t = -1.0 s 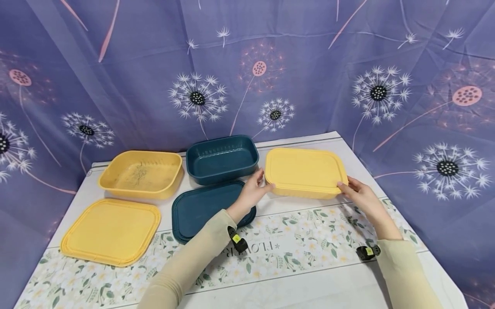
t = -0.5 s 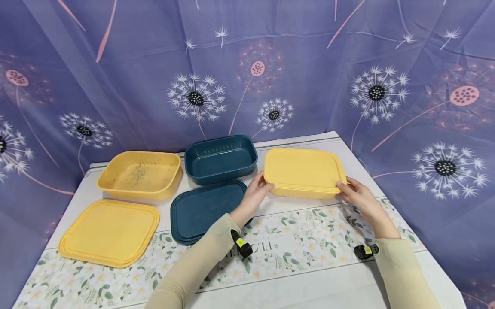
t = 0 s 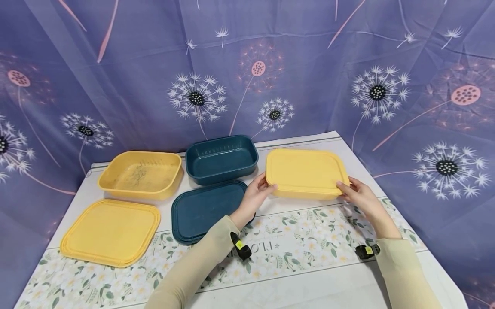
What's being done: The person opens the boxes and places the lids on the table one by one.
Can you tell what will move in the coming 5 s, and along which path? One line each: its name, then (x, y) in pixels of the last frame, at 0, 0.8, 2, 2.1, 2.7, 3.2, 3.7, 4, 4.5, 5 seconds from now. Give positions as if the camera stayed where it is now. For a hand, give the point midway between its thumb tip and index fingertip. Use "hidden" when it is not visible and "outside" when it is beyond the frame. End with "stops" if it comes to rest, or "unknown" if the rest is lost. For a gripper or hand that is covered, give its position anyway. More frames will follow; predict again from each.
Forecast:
left hand: (275, 177) (277, 180) (275, 180) (275, 180) (275, 177) (276, 175) (275, 173) stops
right hand: (343, 179) (344, 180) (345, 179) (346, 178) (344, 174) (344, 173) (343, 170) (343, 169) (347, 168) (346, 175)

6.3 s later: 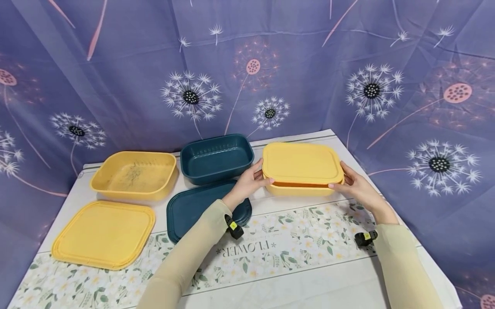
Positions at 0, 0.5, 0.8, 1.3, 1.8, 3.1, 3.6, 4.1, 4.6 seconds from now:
yellow plastic lid: (302, 162) (302, 155) (302, 153) (301, 154) (302, 152) (303, 150) (306, 152) (308, 156) (306, 162)
yellow plastic box: (301, 178) (301, 169) (303, 167) stops
left hand: (271, 168) (272, 159) (272, 157) (270, 152) (270, 151) (266, 148) (267, 151) (269, 155) (266, 163)
right hand: (339, 172) (337, 163) (340, 157) (340, 155) (343, 152) (346, 153) (349, 155) (351, 159) (350, 165)

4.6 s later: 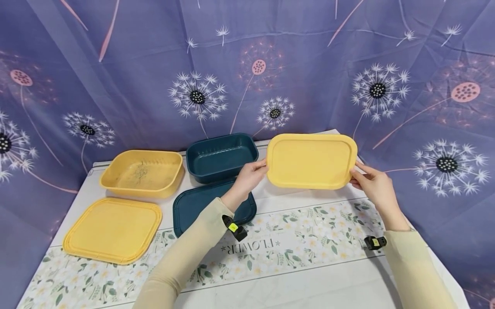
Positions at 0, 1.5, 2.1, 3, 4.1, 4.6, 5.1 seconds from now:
yellow plastic lid: (311, 161) (310, 168) (311, 171) (309, 171) (309, 171) (307, 172) (308, 176)
left hand: (271, 162) (266, 169) stops
right hand: (355, 165) (356, 173) (357, 174) (354, 173) (352, 171) (349, 172) (349, 174)

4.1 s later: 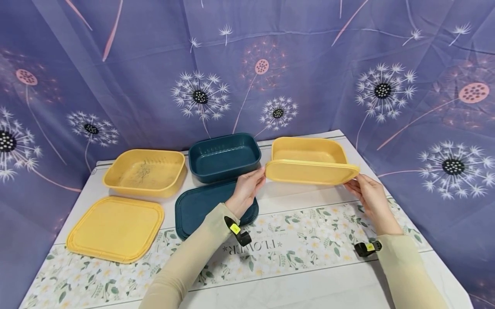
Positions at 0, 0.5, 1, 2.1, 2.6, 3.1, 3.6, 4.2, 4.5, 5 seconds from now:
yellow plastic lid: (312, 172) (310, 173) (311, 177) (311, 184) (311, 188) (311, 194) stops
left hand: (268, 170) (266, 170) (267, 172) (266, 178) (268, 180) (271, 182) (272, 184) (277, 187) stops
right hand: (356, 172) (353, 173) (352, 176) (350, 179) (350, 180) (349, 181) (350, 182) (345, 181) (344, 182) (342, 184)

